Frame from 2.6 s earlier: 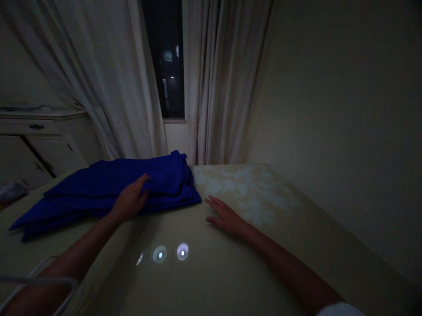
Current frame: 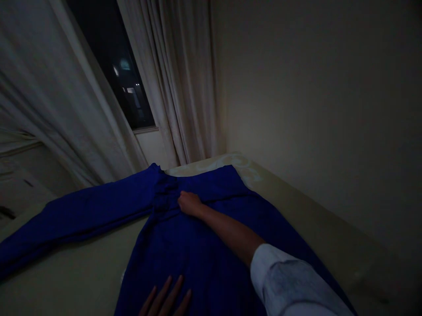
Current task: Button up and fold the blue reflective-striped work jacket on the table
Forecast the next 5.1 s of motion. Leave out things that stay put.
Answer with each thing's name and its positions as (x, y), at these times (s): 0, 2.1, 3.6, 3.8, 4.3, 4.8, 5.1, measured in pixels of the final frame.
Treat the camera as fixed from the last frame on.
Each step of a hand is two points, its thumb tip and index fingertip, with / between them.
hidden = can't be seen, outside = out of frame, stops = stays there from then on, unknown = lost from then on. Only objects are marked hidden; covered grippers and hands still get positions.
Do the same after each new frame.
blue work jacket with reflective stripes: (208, 246) (219, 240) (205, 228) (208, 224) (204, 221) (205, 234) (206, 247)
right hand: (178, 202)/(178, 205) (308, 178)/(307, 177) (219, 174)/(224, 171) (208, 179)/(215, 169) (201, 177)/(203, 169) (206, 244)/(205, 216) (207, 253)/(205, 222)

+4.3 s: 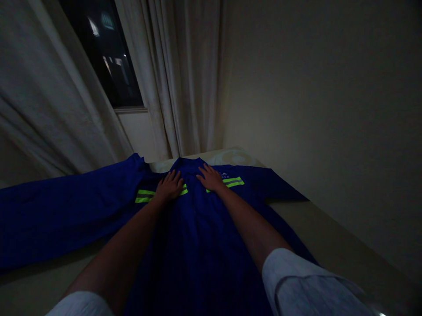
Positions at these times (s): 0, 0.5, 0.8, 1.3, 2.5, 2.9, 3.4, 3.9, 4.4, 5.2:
blue work jacket with reflective stripes: (196, 233) (199, 260) (199, 281) (205, 312) (198, 237) (198, 244) (202, 251) (211, 272) (213, 299) outside
left hand: (183, 178)/(181, 172) (189, 246)/(187, 221) (189, 259)/(189, 230) outside (187, 187)/(187, 179) (186, 188)/(187, 178) (189, 187)/(187, 178) (192, 187)/(188, 175) outside outside
right hand: (196, 176)/(199, 166) (199, 282)/(199, 235) (200, 306)/(199, 247) outside (188, 180)/(188, 178) (188, 180)/(186, 179) (198, 215)/(188, 212) outside outside outside

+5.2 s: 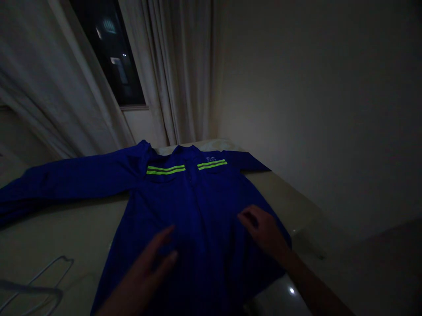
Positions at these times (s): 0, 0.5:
blue work jacket with reflective stripes: (196, 215) (193, 202)
left hand: (162, 252)/(166, 223) (127, 168)/(119, 165)
right hand: (237, 216)/(239, 216) (208, 154)/(210, 151)

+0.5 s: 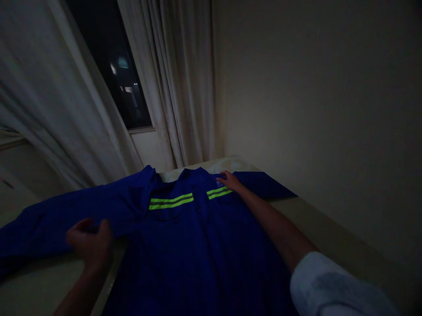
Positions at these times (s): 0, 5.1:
left hand: (125, 208)/(118, 203) (151, 225)/(165, 204)
right hand: (218, 179)/(220, 174) (230, 172)/(232, 171)

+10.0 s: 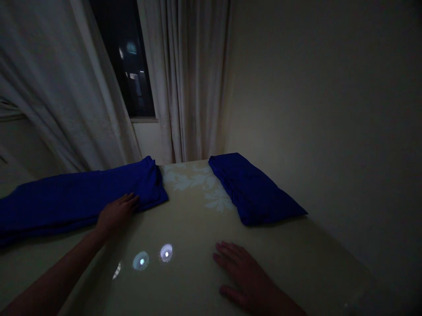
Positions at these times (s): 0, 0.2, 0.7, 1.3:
blue work jacket with reflective stripes: (86, 195) (77, 196) (52, 217) (169, 291)
left hand: (134, 203)/(138, 197) (129, 196)/(132, 195) (146, 228)/(154, 208) (124, 237)/(115, 221)
right hand: (223, 297)/(213, 257) (222, 293)/(214, 254) (216, 235)/(213, 236) (236, 208)/(228, 210)

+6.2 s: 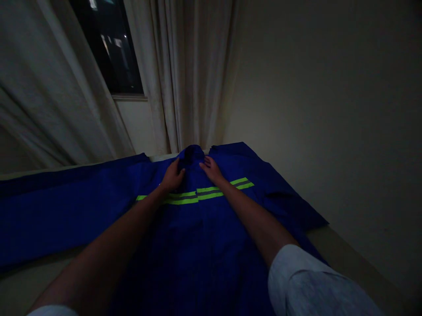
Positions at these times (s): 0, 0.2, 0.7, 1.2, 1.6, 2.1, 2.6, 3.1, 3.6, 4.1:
blue work jacket with reflective stripes: (199, 241) (199, 252) (208, 282) (205, 268) (205, 263) (204, 278) (203, 277) (206, 279) (207, 281) (206, 288)
right hand: (199, 161)/(202, 157) (198, 216)/(202, 206) (223, 241)/(220, 237) (206, 220)/(206, 214) (208, 209)/(205, 211) (207, 208)/(208, 209) (209, 208)/(209, 211) (210, 207)/(210, 209) (214, 258)/(213, 256) (214, 251)/(214, 254)

